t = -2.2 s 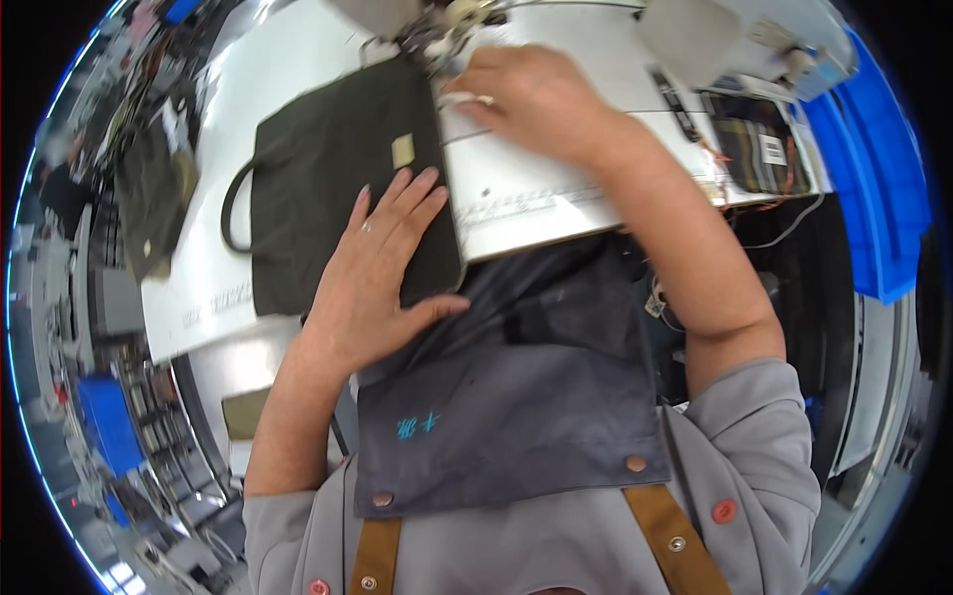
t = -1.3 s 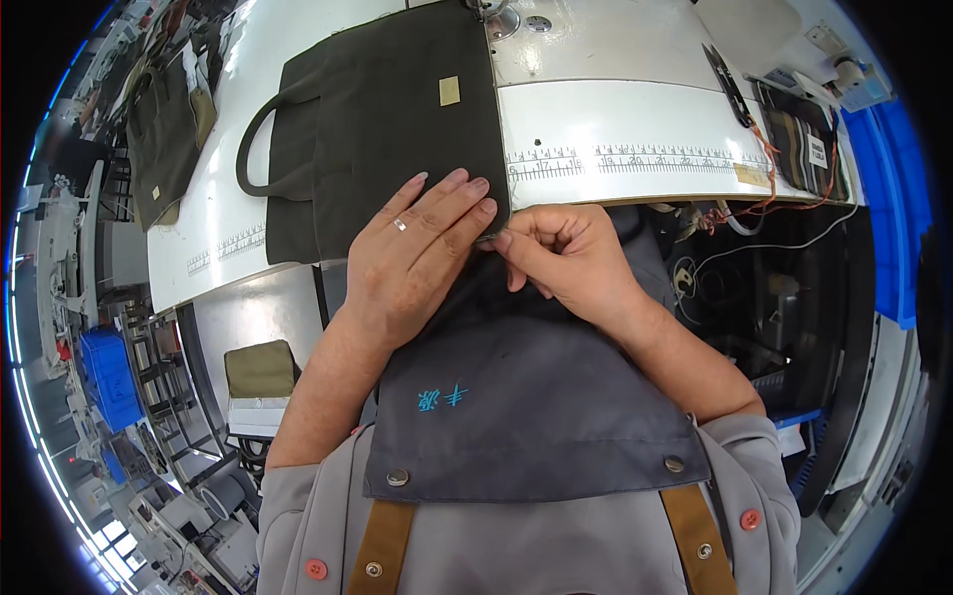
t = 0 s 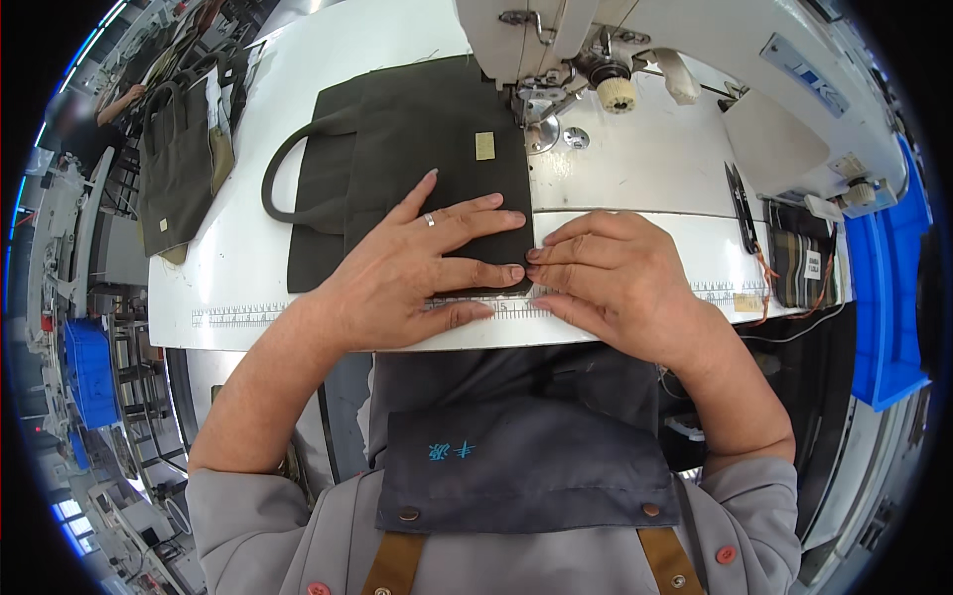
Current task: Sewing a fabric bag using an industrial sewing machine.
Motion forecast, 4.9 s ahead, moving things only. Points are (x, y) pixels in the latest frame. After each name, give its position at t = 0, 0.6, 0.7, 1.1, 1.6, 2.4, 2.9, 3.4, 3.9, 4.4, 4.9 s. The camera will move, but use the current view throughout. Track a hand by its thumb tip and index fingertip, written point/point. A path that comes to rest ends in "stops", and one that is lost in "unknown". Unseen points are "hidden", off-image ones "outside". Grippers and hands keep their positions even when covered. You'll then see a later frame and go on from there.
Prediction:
dark green bag panel with handle: (414, 171) (405, 101) (405, 87) (402, 76) (368, 152) (409, 250) (404, 232) (404, 223) (403, 161) (401, 107) (381, 188)
left hand: (476, 318)/(517, 280) (478, 194)/(506, 168) (479, 176)/(505, 150) (483, 154)/(504, 128) (472, 176)/(503, 130) (513, 206)/(517, 144) (506, 201)/(518, 142) (492, 321)/(519, 262) (482, 217)/(510, 177) (480, 139)/(497, 116) (448, 279)/(480, 220)
right hand: (544, 303)/(547, 277) (545, 191)/(538, 169) (542, 176)/(536, 155) (544, 169)/(539, 146) (543, 164)/(534, 144) (549, 163)/(536, 143) (548, 163)/(539, 141) (567, 231)/(544, 225) (557, 194)/(538, 175) (552, 180)/(537, 145) (558, 166)/(549, 148)

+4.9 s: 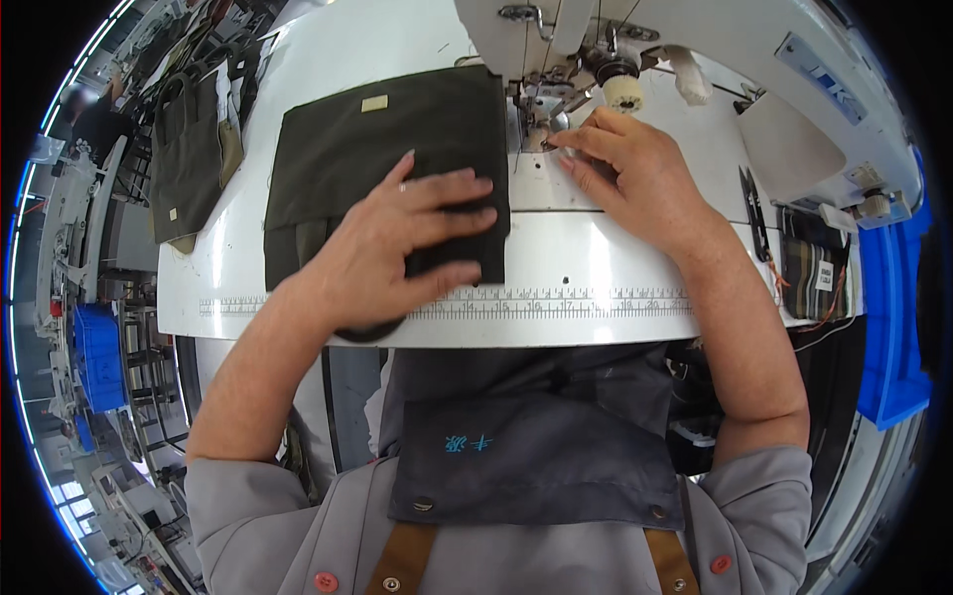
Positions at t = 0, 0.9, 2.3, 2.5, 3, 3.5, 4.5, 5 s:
dark green bag panel with handle: (387, 181) (143, 333) (186, 418) (257, 419) (203, 419) stops
dark green bag panel with handle: (185, 167) (185, 167) (185, 167) (185, 167) (185, 167) (187, 163) (184, 171) (207, 163)
left hand: (453, 274)/(487, 216) (94, 392)/(116, 390) (188, 430)/(189, 423) (254, 460)/(247, 450) (176, 306)/(169, 297) (236, 106)/(200, 100) (149, 113)/(147, 115) (176, 93)/(175, 95)
right hand: (569, 164)/(561, 145) (597, 161)/(580, 141) (622, 122)/(601, 103) (624, 121)/(602, 103) (611, 144)/(593, 127) (602, 159)/(582, 140) (601, 166)/(584, 146) (299, 230)/(262, 201)

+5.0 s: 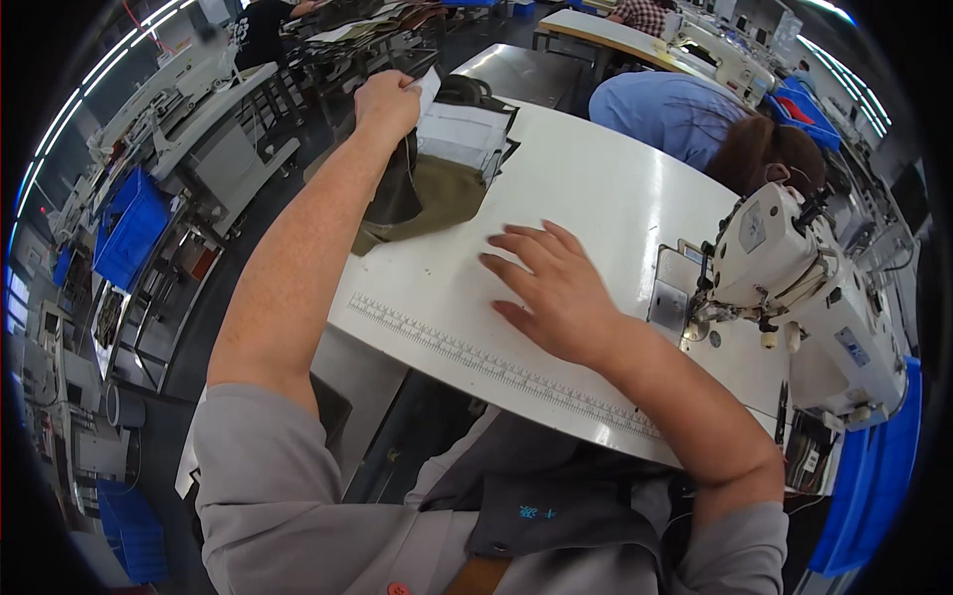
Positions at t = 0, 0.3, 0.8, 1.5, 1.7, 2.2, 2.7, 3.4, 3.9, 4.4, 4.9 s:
dark green bag panel with handle: (399, 171) (381, 169) (350, 141) (548, 389) (563, 385) (557, 362) (558, 369) (593, 372) (590, 383) (606, 394) (612, 391)
left hand: (419, 88)/(411, 87) (385, 78)/(378, 80) (247, 39)/(267, 29) (631, 383)/(643, 332) (642, 391)/(650, 345) (632, 353)/(639, 324) (642, 368)/(638, 356) (638, 360)/(633, 349) (624, 352)/(617, 344) (637, 370)/(629, 361) (646, 371)/(638, 360)
right hand: (503, 304)/(489, 261) (418, 242)/(426, 193) (420, 246)/(428, 193) (580, 450)/(569, 400) (613, 448)/(611, 406) (662, 380)/(668, 356) (660, 389)/(663, 366) (670, 382)/(676, 361) (749, 421)/(757, 408) (793, 438)/(811, 432) (760, 430)/(774, 415)

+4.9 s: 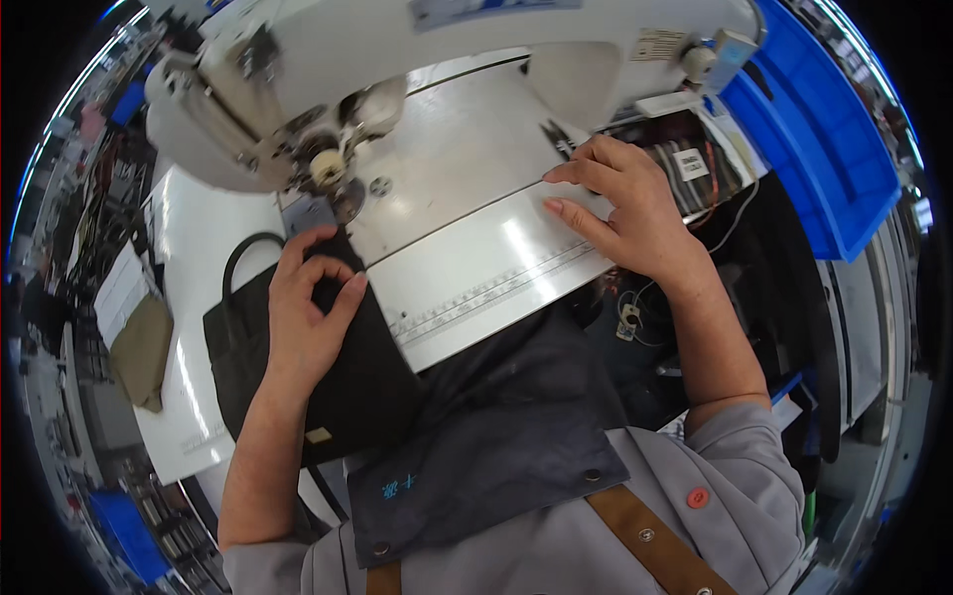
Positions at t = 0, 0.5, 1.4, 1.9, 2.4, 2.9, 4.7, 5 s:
dark green bag panel with handle: (313, 354) (309, 350) (295, 339) (293, 347) (290, 347) (291, 338) (275, 287) (274, 283)
left hand: (355, 285)/(340, 284) (350, 281)/(334, 279) (340, 267)/(321, 274) (344, 269)/(324, 279) (341, 261)/(328, 255) (361, 290)/(337, 244) (341, 243)/(318, 196) (350, 332)/(349, 276)
right hand: (558, 202)/(561, 170) (390, 275)/(372, 263) (378, 260)/(376, 245) (380, 238)/(363, 233) (391, 255)/(373, 252) (383, 251)/(366, 240) (379, 228)/(368, 212) (385, 243)/(371, 229)

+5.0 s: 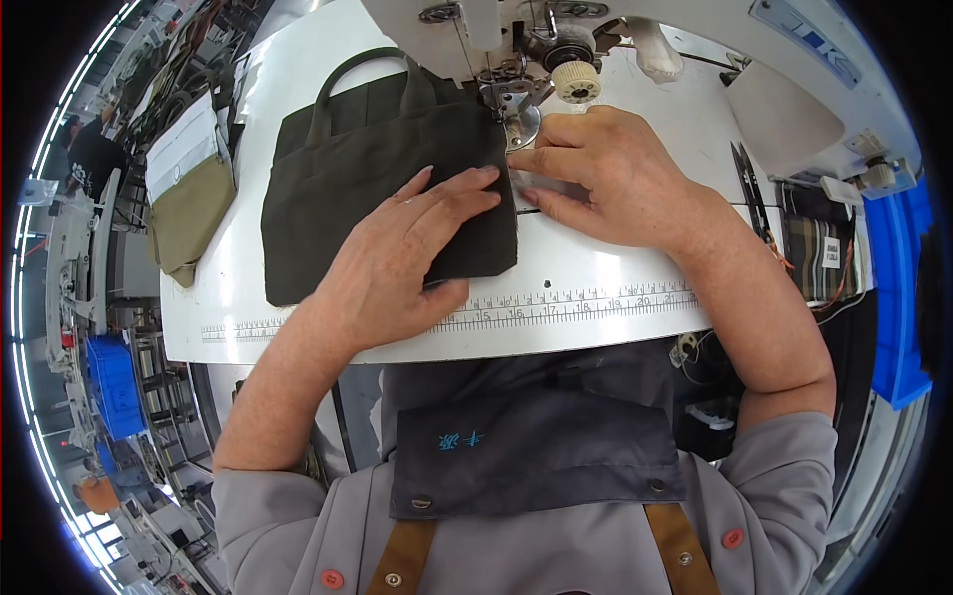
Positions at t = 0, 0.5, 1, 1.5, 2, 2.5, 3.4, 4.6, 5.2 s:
dark green bag panel with handle: (390, 186) (393, 184) (394, 185) (394, 188) (397, 188) (398, 186) (389, 191) (391, 161) (388, 166)
left hand: (462, 272)/(487, 211) (384, 146)/(413, 201) (450, 224)/(476, 141) (439, 241)/(493, 144) (432, 243)/(495, 156) (432, 227)/(479, 154) (458, 264)/(499, 169) (479, 228)/(487, 217) (467, 241)/(486, 220)
right hand: (538, 190)/(527, 168) (527, 202)/(510, 164) (518, 206)/(511, 160) (523, 191)/(529, 161) (538, 188)/(540, 172) (527, 199)/(525, 164) (542, 184)/(524, 160) (543, 209)/(546, 192) (540, 224)/(541, 208)

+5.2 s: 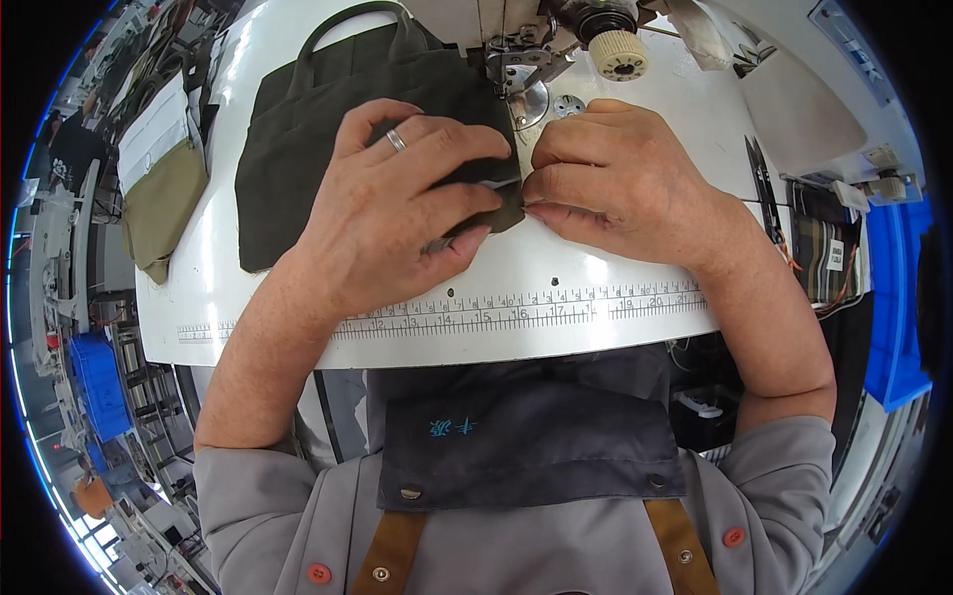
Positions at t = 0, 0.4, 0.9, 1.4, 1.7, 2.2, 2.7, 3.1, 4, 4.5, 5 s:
left hand: (463, 229)/(485, 208) (470, 227)/(477, 207) (458, 220)/(468, 209) (483, 211)/(483, 207) (485, 209)/(482, 205) (480, 208)/(491, 213) (464, 212)/(484, 197) (473, 229)/(489, 217) (467, 235)/(492, 227) (467, 217)/(473, 207) (480, 202)/(471, 204)
right hand: (545, 212)/(548, 196) (544, 222)/(544, 200) (526, 210)/(519, 199) (544, 208)/(543, 192) (529, 201)/(534, 188) (535, 192)/(527, 178) (540, 206)/(527, 193) (549, 214)/(538, 200) (530, 204)/(531, 189) (529, 193)/(528, 179) (537, 190)/(528, 176)

